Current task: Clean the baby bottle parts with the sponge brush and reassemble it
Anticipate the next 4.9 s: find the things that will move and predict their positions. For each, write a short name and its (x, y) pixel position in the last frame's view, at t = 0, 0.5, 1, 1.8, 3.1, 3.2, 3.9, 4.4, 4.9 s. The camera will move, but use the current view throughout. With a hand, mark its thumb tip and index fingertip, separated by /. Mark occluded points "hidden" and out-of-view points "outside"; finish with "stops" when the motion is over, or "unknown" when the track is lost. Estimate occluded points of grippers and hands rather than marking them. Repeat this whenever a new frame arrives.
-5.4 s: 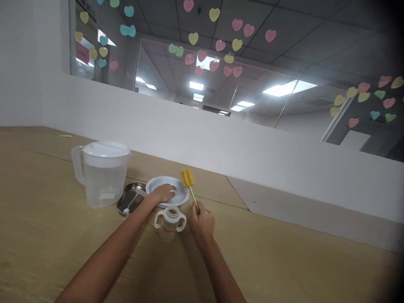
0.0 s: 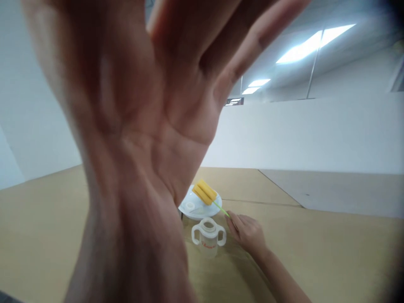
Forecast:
yellow sponge brush with green handle: (210, 199) (210, 196) (207, 190) (214, 194) (213, 197) (214, 194) stops
clear silicone nipple: hidden hidden hidden hidden (197, 189) (197, 188) (180, 185) hidden hidden

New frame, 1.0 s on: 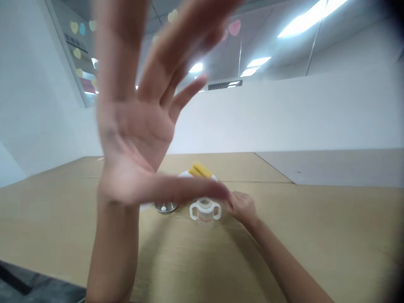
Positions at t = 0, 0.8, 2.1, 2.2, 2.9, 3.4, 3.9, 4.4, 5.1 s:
yellow sponge brush with green handle: (203, 173) (210, 176) (209, 179) (211, 177) (210, 173) (211, 174) (210, 175) (209, 177) (207, 178)
white bottle collar ring: (189, 190) (189, 190) (189, 190) (189, 190) (189, 190) (189, 190) (189, 190) (191, 181) (194, 166)
clear silicone nipple: hidden hidden (194, 173) (194, 173) (178, 170) hidden hidden hidden hidden

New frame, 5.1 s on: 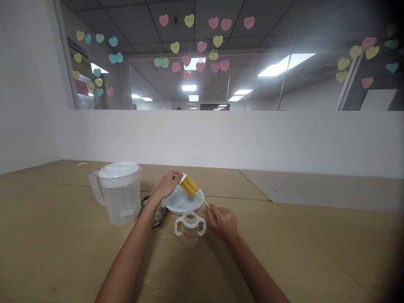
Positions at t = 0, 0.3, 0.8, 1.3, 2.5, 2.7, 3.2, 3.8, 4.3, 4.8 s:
yellow sponge brush with green handle: (194, 191) (196, 193) (194, 193) (192, 186) (205, 186) (205, 186) (205, 186) (208, 178) (188, 188) (189, 188)
baby bottle with white handles: (190, 228) (190, 228) (190, 228) (190, 228) (190, 228) (190, 228) (190, 229) (178, 180) (177, 179) (180, 181)
white bottle collar ring: (182, 178) (187, 181) (182, 180) (176, 178) (156, 214) stops
left hand: (181, 173)/(181, 176) (188, 176)/(190, 185) (184, 185)/(184, 175) (178, 185)/(181, 162) (162, 210)/(163, 201) (183, 197)/(179, 185) (189, 239)/(193, 220) (182, 189)/(183, 173) (179, 181)/(183, 175) (181, 183)/(187, 176)
right hand: (209, 207)/(211, 209) (209, 209)/(210, 208) (208, 207)/(208, 207) (207, 205)/(208, 206) (214, 204)/(216, 208) (214, 204)/(217, 208) (214, 203)/(216, 208) (216, 202)/(215, 199) (204, 208)/(200, 204) (205, 208)/(202, 203)

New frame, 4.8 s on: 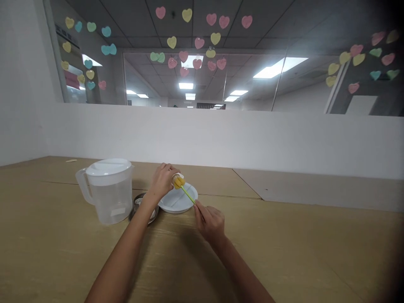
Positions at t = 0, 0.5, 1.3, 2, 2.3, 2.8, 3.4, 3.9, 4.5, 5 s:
yellow sponge brush with green handle: (182, 186) (185, 192) (206, 187) (201, 202) (199, 203) (187, 214) stops
baby bottle with white handles: (174, 179) (179, 187) (161, 179) (191, 225) (187, 224) stops
weighted straw with round disc: (138, 212) (138, 212) (138, 212) (138, 212) (138, 212) hidden hidden (139, 189) (161, 182) (167, 197)
thin wire straw brush: (178, 200) (178, 200) (178, 200) (178, 200) (178, 200) (178, 200) (175, 199) (176, 185) (170, 160) (168, 167)
left hand: (174, 181)/(181, 175) (178, 187)/(187, 182) (163, 179)/(168, 173) (200, 228)/(199, 198) (194, 232)/(192, 200) (145, 200)/(145, 204) (147, 204)/(144, 210) (146, 196)/(147, 197) (166, 197)/(168, 187) (170, 201)/(169, 201)
right hand: (198, 207)/(196, 202) (199, 206)/(196, 200) (217, 201)/(214, 200) (197, 220)/(205, 221) (202, 211)/(206, 220) (187, 183)/(184, 185) (183, 198)/(180, 199) (181, 188)/(179, 188) (181, 177)/(176, 173) (177, 183)/(172, 172)

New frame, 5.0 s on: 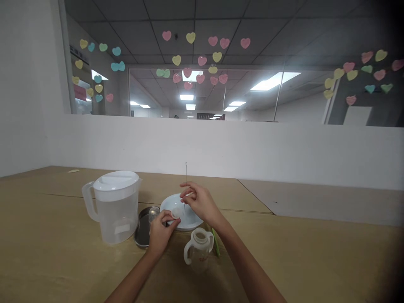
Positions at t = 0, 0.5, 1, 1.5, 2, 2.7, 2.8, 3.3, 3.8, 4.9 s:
thin wire straw brush: (186, 185) (177, 192) (174, 194) (175, 199) (168, 202) (160, 210) (157, 212) (168, 214) hidden hidden
left hand: (178, 217)/(176, 216) (178, 221)/(180, 218) (177, 220)/(179, 220) (178, 219)/(180, 217) (178, 219)/(180, 218) (178, 221)/(181, 220) (178, 221)/(181, 220) (178, 221)/(182, 224) (178, 221)/(181, 226) (179, 221)/(182, 221)
right hand: (187, 197)/(181, 186) (177, 203)/(176, 203) (175, 206)/(172, 206) (180, 209)/(172, 208) (176, 211)/(171, 209) (179, 202)/(174, 205) (180, 204)/(174, 208) (177, 217)/(172, 220) (176, 222)/(171, 223) (181, 214)/(183, 217)

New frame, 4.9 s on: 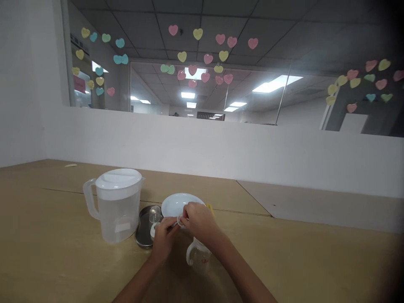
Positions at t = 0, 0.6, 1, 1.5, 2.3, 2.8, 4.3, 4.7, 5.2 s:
baby bottle with white handles: (199, 256) (199, 256) (199, 256) (199, 256) (199, 256) (199, 256) (190, 241) stops
weighted straw with round disc: (180, 221) (182, 220) (183, 221) (184, 224) (181, 221) (179, 215) (195, 192) (190, 203) (190, 229)
thin wire straw brush: hidden (187, 211) (192, 208) (220, 187) (191, 212) hidden (187, 210) stops
left hand: (181, 222)/(183, 221) (180, 222)/(182, 225) (181, 223)/(183, 224) (179, 225)/(182, 224) (179, 223)/(181, 223) (178, 221)/(179, 217) (187, 252)/(183, 230) (187, 249)/(182, 229) (183, 247)/(179, 224)
right hand: (184, 215)/(186, 218) (189, 202)/(190, 206) (197, 196)/(197, 205) (224, 186)/(226, 195) (205, 213)/(202, 207) (180, 218)/(179, 216) (195, 194)/(192, 193) (190, 207)/(187, 208) (198, 225)/(190, 222)

